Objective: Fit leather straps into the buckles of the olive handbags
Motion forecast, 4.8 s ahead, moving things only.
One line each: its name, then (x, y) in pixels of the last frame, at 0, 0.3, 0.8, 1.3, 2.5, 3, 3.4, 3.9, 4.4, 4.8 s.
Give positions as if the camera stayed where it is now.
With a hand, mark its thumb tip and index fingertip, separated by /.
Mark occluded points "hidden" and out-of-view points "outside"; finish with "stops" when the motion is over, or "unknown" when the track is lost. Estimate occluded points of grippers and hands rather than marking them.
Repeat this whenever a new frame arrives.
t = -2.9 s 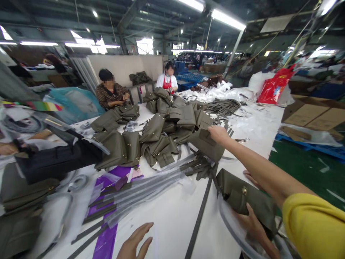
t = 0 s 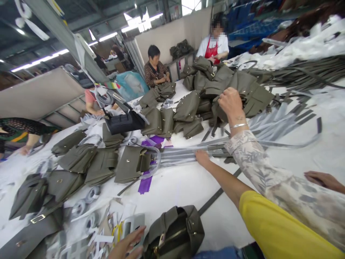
olive leather handbag: (174, 232) (174, 232) (174, 232) (174, 232) (174, 232) (167, 220) (171, 233) stops
olive strap in plastic sleeve: hidden hidden (165, 187) (160, 236) outside outside outside outside outside outside
left hand: (140, 246)/(145, 229) (139, 238)/(143, 222) (157, 203)/(159, 183) (144, 252)/(137, 254) (182, 249)/(177, 255) outside (180, 237)/(178, 246) (181, 236)/(175, 244) (185, 235)/(180, 244) (185, 235)/(179, 246)
right hand: (221, 96)/(217, 105) (210, 138)/(211, 138) (176, 192)/(174, 184) (209, 230)/(191, 207) (202, 250)/(192, 227) (187, 232)/(183, 223) (192, 238)/(189, 228) (189, 241)/(186, 230) stops

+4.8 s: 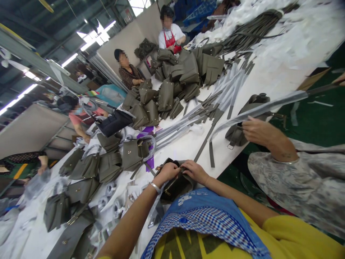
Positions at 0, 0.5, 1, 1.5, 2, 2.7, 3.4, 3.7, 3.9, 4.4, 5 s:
olive strap in plastic sleeve: (157, 214) (178, 171) (180, 170) (181, 167) (181, 170) (183, 169) (190, 167) (185, 167) (184, 168) (185, 172) (184, 173)
left hand: (180, 168)/(178, 176) (180, 168)/(180, 174) (181, 169)/(181, 176) (182, 168)/(180, 168) (181, 170)/(182, 164) (184, 173)/(184, 167) (186, 174)/(183, 169) (186, 173)/(183, 169) (184, 171)/(179, 166) (187, 174)/(183, 172) (186, 174)/(182, 172)
right hand: (184, 171)/(181, 168) (183, 171)/(181, 167) (183, 172)/(180, 168) (185, 169)/(182, 166) (183, 171)/(183, 174) (186, 169)/(186, 171) (202, 162)/(202, 162) (193, 165)/(189, 161) (189, 170)/(187, 168) (188, 172)/(189, 172) (189, 173)/(187, 170)

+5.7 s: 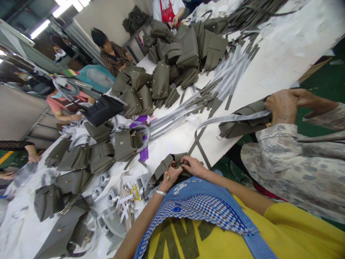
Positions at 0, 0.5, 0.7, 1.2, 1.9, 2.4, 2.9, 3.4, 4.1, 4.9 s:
olive strap in plastic sleeve: (178, 166) (163, 179) (151, 194) (160, 194) (136, 214) (131, 197) (136, 195) (140, 181) (188, 159) (191, 160)
left hand: (182, 166)/(178, 164) (159, 178)/(161, 171) (136, 202)/(140, 194) (154, 200)/(150, 192) (104, 234)/(116, 219) (66, 237)/(82, 219) (15, 239)/(35, 213) (93, 202)/(94, 192) (149, 192)/(150, 185) (163, 191)/(163, 185)
right hand: (184, 166)/(182, 164) (169, 171)/(165, 171) (161, 188)/(157, 183) (166, 193)/(168, 188) (146, 191)/(157, 188) (161, 170)/(165, 165) (164, 174)/(177, 174) (140, 189)/(150, 191) (163, 176)/(164, 177) (163, 182)/(167, 183)

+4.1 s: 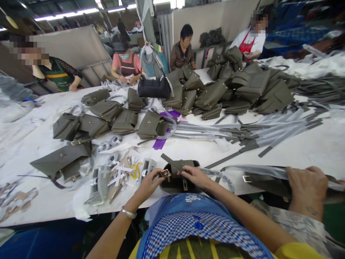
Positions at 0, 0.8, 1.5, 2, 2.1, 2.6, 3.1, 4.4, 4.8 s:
olive leather handbag: (181, 178) (182, 179) (177, 179) (179, 180) (179, 179) (179, 178) (176, 179) stops
olive strap in plastic sleeve: (215, 175) (219, 178) (216, 178) (211, 175) (212, 174) (189, 180) (189, 172) (191, 177) (193, 177)
left hand: (163, 178)/(165, 173) (176, 187)/(178, 181) (160, 167)/(162, 161) (171, 173)/(173, 167) (174, 176)/(175, 169) (181, 174)/(185, 168) (179, 167)/(181, 160) (182, 170)/(187, 166) (181, 169)/(187, 171)
right hand: (182, 173)/(179, 175) (180, 179)/(180, 182) (183, 174)/(183, 182) (174, 163)/(174, 169) (174, 164)/(172, 162) (177, 135)/(170, 140) (179, 160)/(178, 157) (194, 159)/(192, 160) (194, 161)/(191, 162)

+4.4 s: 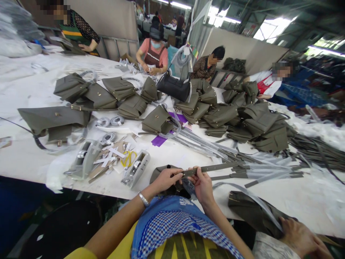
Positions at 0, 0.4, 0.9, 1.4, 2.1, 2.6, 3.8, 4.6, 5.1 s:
olive leather handbag: (170, 183) (172, 183) (174, 182) (175, 183) (174, 182) (178, 183) (165, 174) (176, 179) (174, 182)
olive strap in plastic sleeve: (189, 185) (192, 185) (200, 190) (198, 191) (190, 192) (185, 191) (181, 191) (182, 184) (175, 191)
left hand: (183, 174)/(188, 172) (183, 173)/(185, 178) (181, 177)/(182, 170) (176, 178)/(177, 170) (179, 180)/(179, 171) (176, 174)/(178, 170) (162, 148)/(164, 143) (164, 177)/(171, 170) (170, 186)/(172, 179)
right hand: (198, 168)/(194, 168) (198, 170)/(193, 170) (209, 159)/(208, 158) (214, 158)/(209, 165) (179, 182)/(179, 171) (176, 181)/(175, 168) (176, 162)/(171, 171) (232, 173)/(225, 176) (180, 183)/(181, 192)

